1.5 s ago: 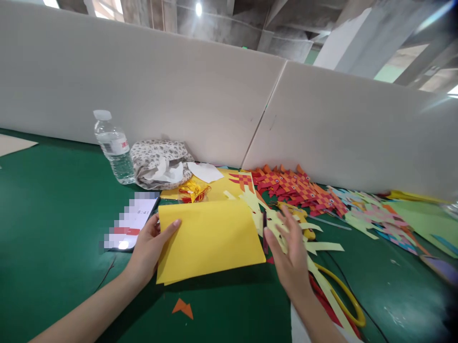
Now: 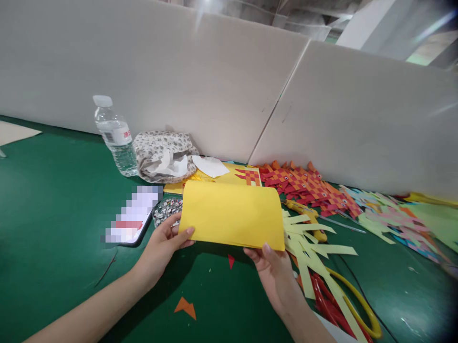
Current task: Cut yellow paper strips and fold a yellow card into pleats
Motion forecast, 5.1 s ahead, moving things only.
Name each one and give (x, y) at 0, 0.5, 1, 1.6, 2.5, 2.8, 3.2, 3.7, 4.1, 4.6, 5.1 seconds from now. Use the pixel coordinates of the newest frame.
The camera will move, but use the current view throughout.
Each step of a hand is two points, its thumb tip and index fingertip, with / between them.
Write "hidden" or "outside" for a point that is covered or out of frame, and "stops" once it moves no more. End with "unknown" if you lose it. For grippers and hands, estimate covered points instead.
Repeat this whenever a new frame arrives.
yellow card sheet: (232, 216) (250, 236) stops
left hand: (196, 225)/(191, 214) (205, 250)/(203, 225) (203, 238)/(200, 225) (203, 240)/(198, 227) (198, 233)/(198, 226) (198, 233)/(199, 226) (203, 239)/(199, 227) stops
right hand: (262, 240)/(261, 222) (241, 242)/(237, 247) (240, 243)/(236, 248) stops

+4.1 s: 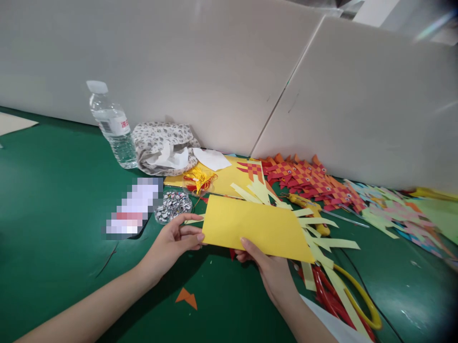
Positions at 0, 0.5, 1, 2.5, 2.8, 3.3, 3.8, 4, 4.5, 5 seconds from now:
yellow card sheet: (255, 228) (255, 228) (255, 228) (254, 227) (254, 227) (255, 227) (255, 227) (254, 228) (244, 216) (240, 214)
left hand: (206, 234)/(202, 221) (207, 235)/(202, 221) (207, 234)/(202, 221) (201, 226)/(201, 219) (203, 229)/(201, 220) (207, 235)/(201, 221) (207, 234)/(201, 221) (207, 234)/(201, 221) (199, 226)/(192, 216) (197, 226)/(190, 214)
right hand: (242, 238)/(241, 241) (242, 239)/(240, 242) (241, 238)/(240, 243) (242, 238)/(240, 243) (242, 238)/(241, 243) (241, 238)/(241, 243) (241, 238)/(241, 242) (241, 238)/(241, 242) (260, 228)/(258, 231) (282, 223)/(283, 229)

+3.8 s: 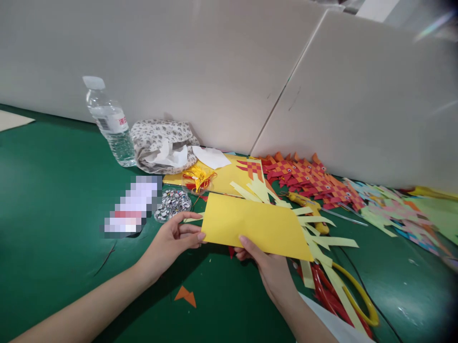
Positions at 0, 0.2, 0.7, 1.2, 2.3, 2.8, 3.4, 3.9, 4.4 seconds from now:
yellow card sheet: (254, 226) (253, 226) (243, 215) (239, 212) stops
left hand: (206, 233)/(200, 220) (206, 233)/(200, 220) (198, 225)/(191, 214) (196, 224)/(189, 212) (197, 223)/(189, 212) (198, 224)/(189, 212) (197, 224)/(188, 212) (197, 224)/(189, 220) (197, 224)/(190, 219)
right hand: (240, 236)/(240, 241) (240, 236)/(240, 241) (259, 227)/(257, 229) (282, 222)/(283, 227) (284, 221)/(288, 220) (287, 222)/(291, 223) (291, 227)/(292, 222) stops

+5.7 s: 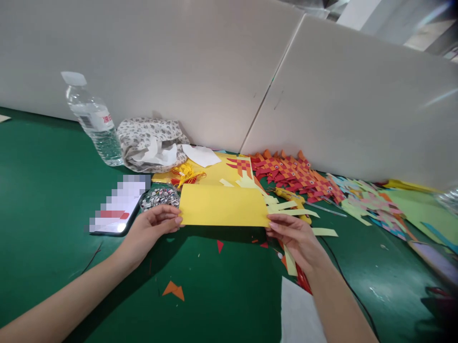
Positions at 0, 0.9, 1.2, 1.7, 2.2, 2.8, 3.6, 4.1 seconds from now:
left hand: (183, 218)/(179, 214) (183, 220)/(180, 214) (183, 220)/(180, 214) (183, 219)/(180, 214) (184, 219)/(180, 214) (183, 219)/(179, 214) (184, 219)/(180, 214) (172, 209)/(170, 204)
right hand: (270, 224)/(269, 216) (284, 219)/(281, 219) (271, 225)/(275, 221) (270, 222)/(278, 220) stops

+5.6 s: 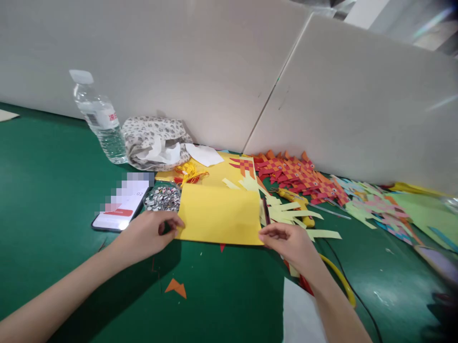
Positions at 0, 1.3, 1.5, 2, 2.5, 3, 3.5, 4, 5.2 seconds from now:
yellow card sheet: (220, 214) (217, 235) (218, 235) (217, 234) (216, 236) (212, 234) (211, 235) (211, 234) (215, 236)
left hand: (177, 229)/(183, 228) (163, 278)/(213, 270) (173, 285)/(225, 269) (174, 289)/(229, 267) (176, 287)/(227, 266) (175, 289)/(225, 266) (176, 289)/(228, 264) (172, 290)/(226, 265) (171, 293)/(227, 266)
right hand: (260, 237)/(260, 237) (260, 260)/(258, 259) (260, 260)/(257, 259) (260, 261)/(259, 259) (229, 246)/(236, 264) (208, 226)/(212, 240) (211, 201)/(213, 209) (192, 237)/(211, 235) (233, 202)/(237, 213)

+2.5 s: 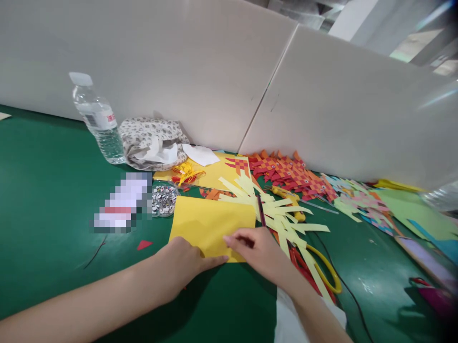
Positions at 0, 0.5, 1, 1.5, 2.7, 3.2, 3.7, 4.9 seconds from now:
yellow card sheet: (213, 230) (210, 229) (209, 229) (209, 229) (212, 230) (208, 229) (219, 238) (219, 235)
left hand: (175, 279)/(223, 257) (175, 280)/(222, 257) (176, 280)/(225, 255) (173, 281)/(222, 257) (171, 285)/(224, 257) (174, 285)/(224, 257) (179, 282)/(227, 268) (176, 284)/(224, 262)
right hand: (226, 238)/(232, 254) (206, 221)/(209, 234) (208, 198)/(210, 206) (190, 232)/(209, 230) (229, 198)/(233, 209) (199, 197)/(202, 197) (205, 193)/(210, 203) (178, 215)/(189, 225)

